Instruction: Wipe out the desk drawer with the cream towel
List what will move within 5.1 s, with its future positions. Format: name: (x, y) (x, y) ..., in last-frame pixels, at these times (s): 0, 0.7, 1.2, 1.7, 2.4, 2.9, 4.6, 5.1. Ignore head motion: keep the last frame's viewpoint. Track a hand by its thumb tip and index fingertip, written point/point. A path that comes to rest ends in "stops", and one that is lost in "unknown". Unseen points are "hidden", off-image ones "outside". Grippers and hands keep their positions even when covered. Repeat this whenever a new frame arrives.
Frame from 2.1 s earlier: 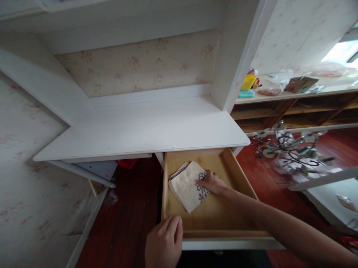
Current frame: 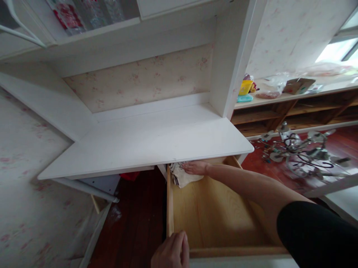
cream towel with dark pattern: (183, 174) (223, 171) (230, 180) (215, 197) (183, 234) (181, 231) (166, 213) (197, 243)
left hand: (181, 238)/(186, 235) (186, 249)/(188, 250) (186, 247)/(188, 246) (186, 246)/(188, 242) (171, 254)/(175, 247) (174, 253)/(180, 256) (168, 265)/(174, 264) (179, 259)/(184, 249)
right hand: (192, 169)/(186, 173) (231, 174)/(227, 175) (239, 195)/(242, 198) unknown

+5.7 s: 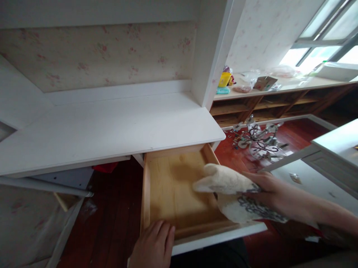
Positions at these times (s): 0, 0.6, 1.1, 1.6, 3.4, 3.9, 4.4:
cream towel with dark pattern: (235, 194) (224, 188) (203, 154) (223, 186) (194, 208) (156, 216) (219, 201)
wooden drawer with white front: (185, 192) (185, 193) (188, 195) (185, 194) (184, 181) stops
left hand: (170, 231)/(171, 229) (171, 230)/(174, 225) (171, 229)/(172, 225) (170, 230)/(172, 228) (195, 226)/(190, 215) unknown
right hand: (245, 199)/(233, 195) (235, 201)/(216, 195) (203, 158)/(200, 158) (238, 202)/(223, 196) (173, 238)/(171, 209) (130, 238)/(130, 219) (210, 228)/(204, 202)

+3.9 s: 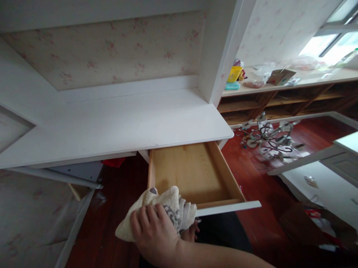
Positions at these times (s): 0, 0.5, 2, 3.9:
cream towel with dark pattern: (160, 211) (225, 201) (223, 200) hidden
right hand: (135, 230)/(135, 213) (215, 228)/(209, 201) (213, 222)/(206, 200) unknown

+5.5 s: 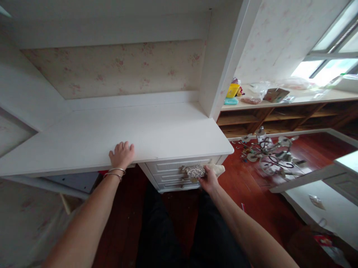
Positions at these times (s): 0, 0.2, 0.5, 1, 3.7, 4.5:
cream towel with dark pattern: (200, 172) (199, 172) (200, 170) (178, 167) (203, 170) (147, 174)
right hand: (204, 166)/(203, 165) (200, 166)/(200, 164) (203, 165)/(204, 162) (181, 162)/(181, 158) (206, 166)/(207, 163) (153, 170)/(151, 167)

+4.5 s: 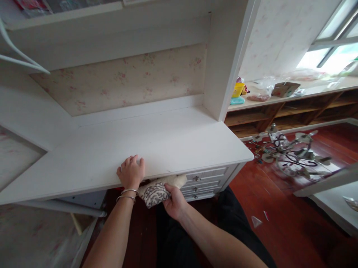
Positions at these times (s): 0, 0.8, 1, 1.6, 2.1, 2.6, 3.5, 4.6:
cream towel with dark pattern: (159, 191) (224, 179) (222, 177) (159, 192) (202, 187) (220, 176) (182, 191) (178, 186)
right hand: (165, 184)/(163, 182) (226, 175)/(228, 169) (221, 175)/(222, 169) (166, 186)/(164, 183) (204, 185)/(204, 181) (222, 175)/(223, 168) (186, 187)/(185, 183) (183, 181)/(182, 176)

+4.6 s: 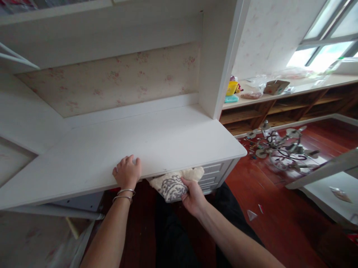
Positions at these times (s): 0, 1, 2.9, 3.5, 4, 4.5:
cream towel with dark pattern: (175, 184) hidden (224, 172) (172, 184) (172, 191) (221, 175)

